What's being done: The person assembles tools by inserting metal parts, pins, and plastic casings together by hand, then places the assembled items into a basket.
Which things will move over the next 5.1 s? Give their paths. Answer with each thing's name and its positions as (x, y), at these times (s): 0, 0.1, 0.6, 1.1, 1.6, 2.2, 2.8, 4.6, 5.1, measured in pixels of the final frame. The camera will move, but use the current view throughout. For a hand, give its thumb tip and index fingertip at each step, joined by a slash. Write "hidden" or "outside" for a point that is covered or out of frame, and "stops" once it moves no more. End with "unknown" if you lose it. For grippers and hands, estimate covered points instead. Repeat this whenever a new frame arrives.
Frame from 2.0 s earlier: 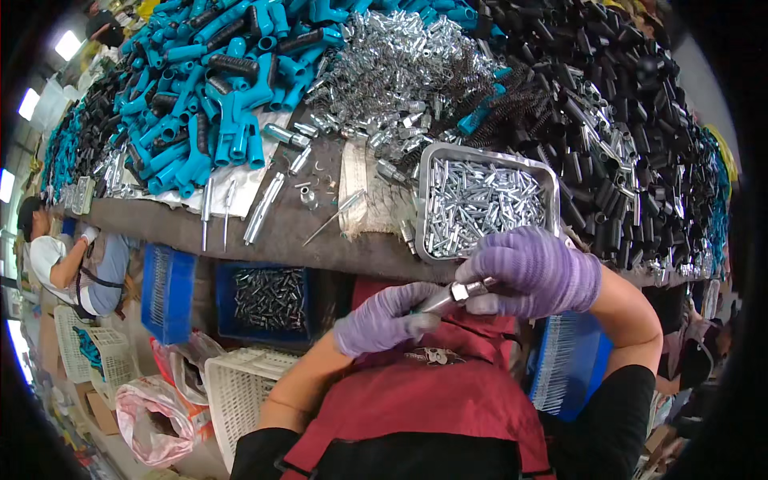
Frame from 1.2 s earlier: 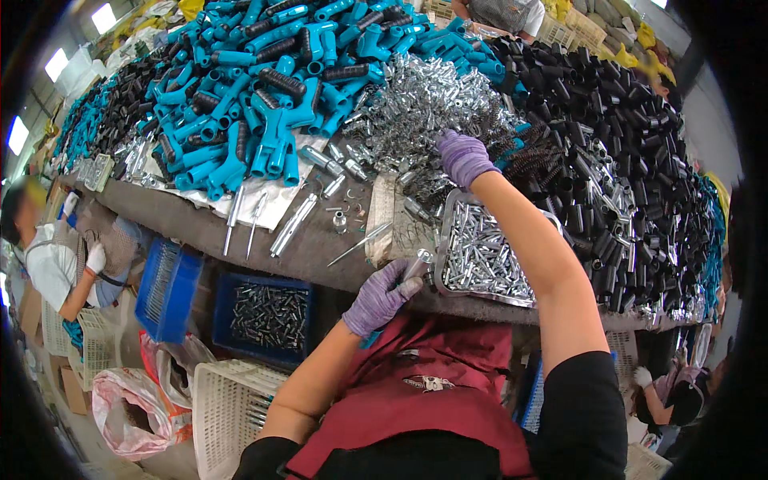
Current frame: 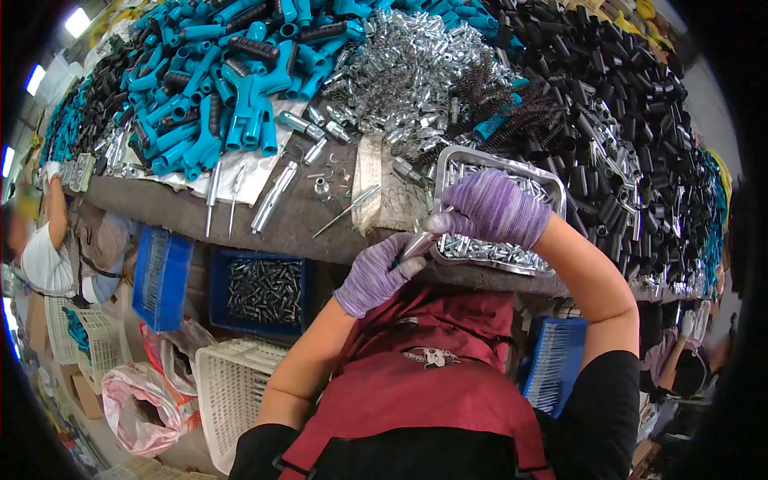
teal grease gun with black grip and steel barrel: (413, 248) (411, 248) (419, 249) (420, 249) (418, 251) (424, 256) (391, 334) hidden hidden
small steel nozzle tip: (439, 217) (446, 216) (456, 224) (463, 227) (452, 224) (460, 238) hidden hidden hidden
left hand: (421, 264)/(416, 243) (422, 264)/(416, 241) (427, 266)/(418, 243) (426, 269)/(419, 245) (427, 271)/(422, 246) (428, 279)/(422, 252) (453, 342)/(451, 313) (455, 301)/(457, 300) (457, 313)/(461, 309)
right hand: (439, 236)/(448, 211) (444, 238)/(451, 211) (448, 241)/(434, 214) (454, 231)/(448, 215) (453, 236)/(446, 208) (450, 258)/(458, 232) (481, 327)/(489, 317) (414, 318)/(414, 305) (395, 325)/(399, 320)

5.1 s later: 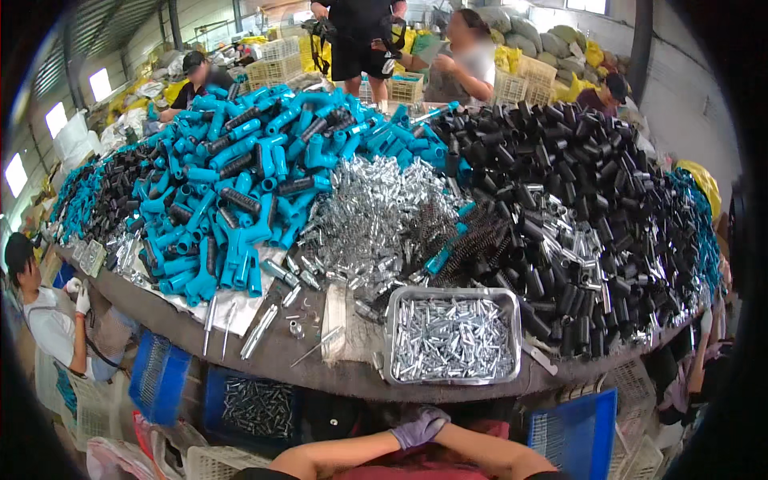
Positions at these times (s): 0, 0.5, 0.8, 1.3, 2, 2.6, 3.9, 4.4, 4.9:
teal grease gun with black grip and steel barrel: hidden hidden hidden hidden (267, 478) outside outside outside outside
left hand: (442, 427)/(447, 424) (433, 418)/(434, 416) (408, 349)/(410, 353) (398, 337)/(406, 341) (186, 436)/(204, 443) (172, 439)/(169, 428) outside outside outside
right hand: (395, 443)/(400, 438) (438, 436)/(442, 432) (415, 422)/(421, 412) (417, 455)/(409, 438) (322, 475)/(316, 472) outside (298, 479)/(303, 472) outside/(301, 479) outside

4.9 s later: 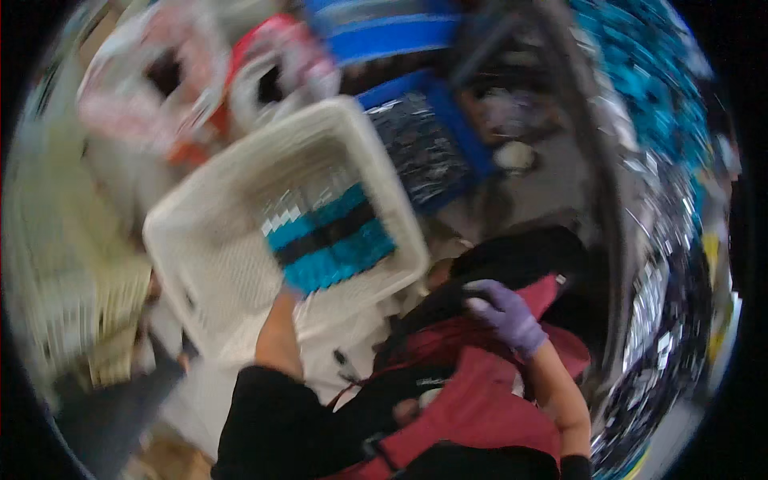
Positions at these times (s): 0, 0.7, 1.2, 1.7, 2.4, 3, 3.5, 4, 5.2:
slotted steel barrel tube: (633, 162) (633, 162) (633, 162) (636, 155) (633, 319) (624, 303) (633, 235) (666, 267) (646, 313)
thin steel plunger rod: (636, 220) (636, 220) (636, 220) (636, 220) (636, 220) (636, 220) (648, 223) (657, 289) (668, 320)
left hand: (311, 300)/(306, 298) (477, 150)/(473, 108) (638, 139)/(643, 141) (623, 162)/(621, 146) (628, 321)/(614, 322) (624, 303)/(606, 310) (631, 230)/(614, 234) (654, 289)/(653, 271) (642, 319)/(632, 311)
right hand: (471, 304)/(468, 288) (596, 312)/(593, 296) (609, 336)/(610, 323) (619, 324)/(623, 308) (634, 322)/(633, 309) (646, 248)/(649, 237) (647, 246)/(647, 235) (658, 295)/(652, 287) (671, 322)/(664, 314)

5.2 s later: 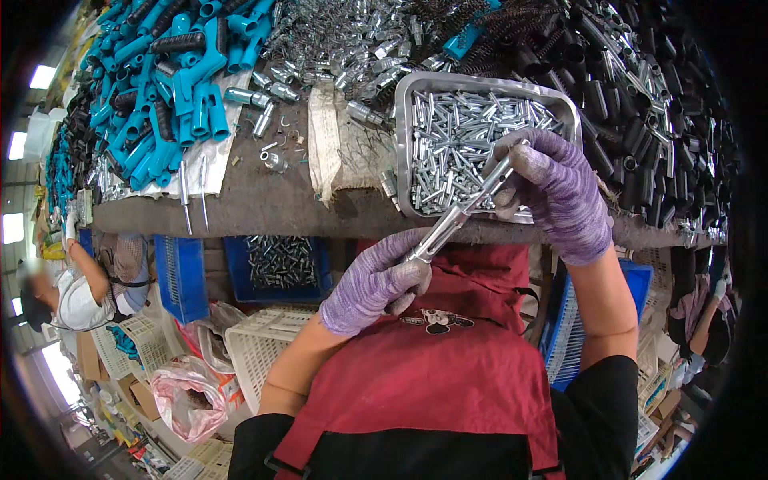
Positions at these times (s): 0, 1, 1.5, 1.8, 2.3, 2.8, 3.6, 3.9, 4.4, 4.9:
slotted steel barrel tube: (437, 235) (376, 243) (375, 251) (397, 252) (398, 262) (388, 251) (418, 254) (449, 265) (453, 270) (426, 295)
thin steel plunger rod: (494, 179) (387, 191) hidden hidden hidden hidden hidden hidden hidden hidden
teal slotted plastic casing: (466, 37) (466, 37) (466, 37) (466, 37) (466, 37) outside (495, 169) (512, 192) (521, 206) (474, 255)
left hand: (425, 266)/(436, 235) (362, 261)/(384, 241) (361, 273)/(379, 247) (386, 268)/(404, 250) (386, 275)/(402, 253) (374, 266)/(393, 251) (399, 264)/(419, 254) (426, 280)/(441, 271) (434, 280)/(452, 270) (442, 278)/(436, 273)
right hand: (522, 149)/(499, 149) (373, 159)/(366, 142) (414, 171)/(397, 150) (451, 183)/(439, 157) (452, 59)/(452, 51) outside (539, 143)/(510, 116) (556, 152)/(528, 138) (562, 167)/(540, 156) (501, 203)/(494, 208)

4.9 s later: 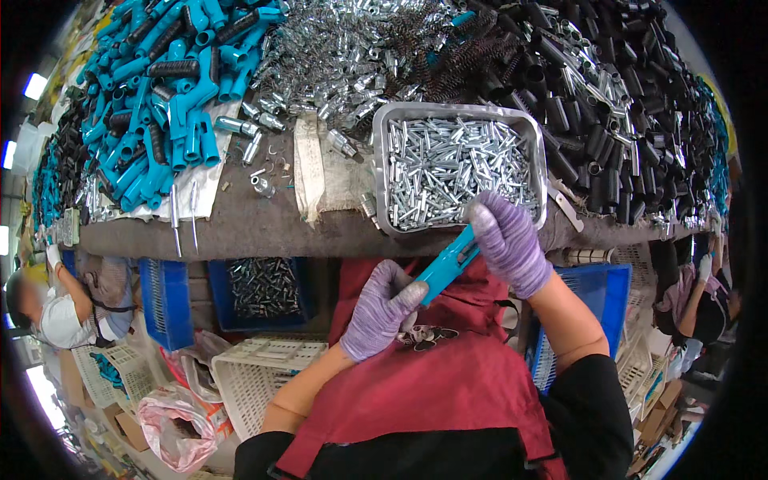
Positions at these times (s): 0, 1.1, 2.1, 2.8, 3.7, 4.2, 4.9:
teal slotted plastic casing: (449, 264) (424, 255) (439, 310) (431, 333) (344, 273) (287, 232) (291, 227)
small steel pin: hidden (436, 259) hidden hidden hidden (307, 227) (300, 223)
left hand: (421, 287)/(416, 285) (422, 281)/(425, 251) (439, 332)/(438, 291) (432, 354)/(441, 323) (349, 295)/(337, 249) (278, 252)/(266, 217) (276, 248)/(274, 217)
right hand: (470, 214)/(465, 221) (446, 264)/(448, 253) (453, 326)/(447, 290) (443, 345)/(444, 316) (368, 269)/(352, 242) (309, 244)/(301, 210) (275, 252)/(265, 187)

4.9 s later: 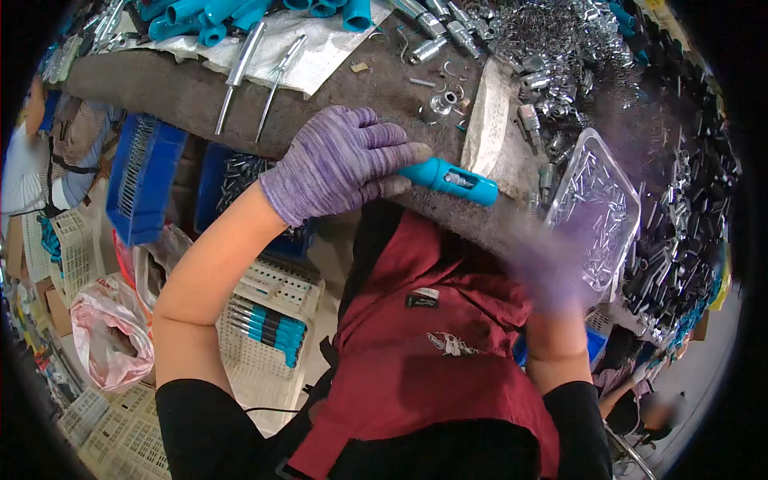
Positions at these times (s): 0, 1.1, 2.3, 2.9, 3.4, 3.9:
teal slotted plastic casing: (446, 179) (464, 295) (565, 271) (573, 269) hidden hidden
left hand: (396, 188)/(422, 151) (461, 324)/(465, 270) (568, 274)/(552, 282) (571, 291)/(565, 274) (575, 283)/(571, 256) (563, 268)/(577, 234)
right hand: (420, 203)/(465, 117) (479, 313)/(489, 284) (564, 294)/(570, 288) (573, 286)/(571, 251) (562, 225)/(574, 209) (583, 188)/(580, 179)

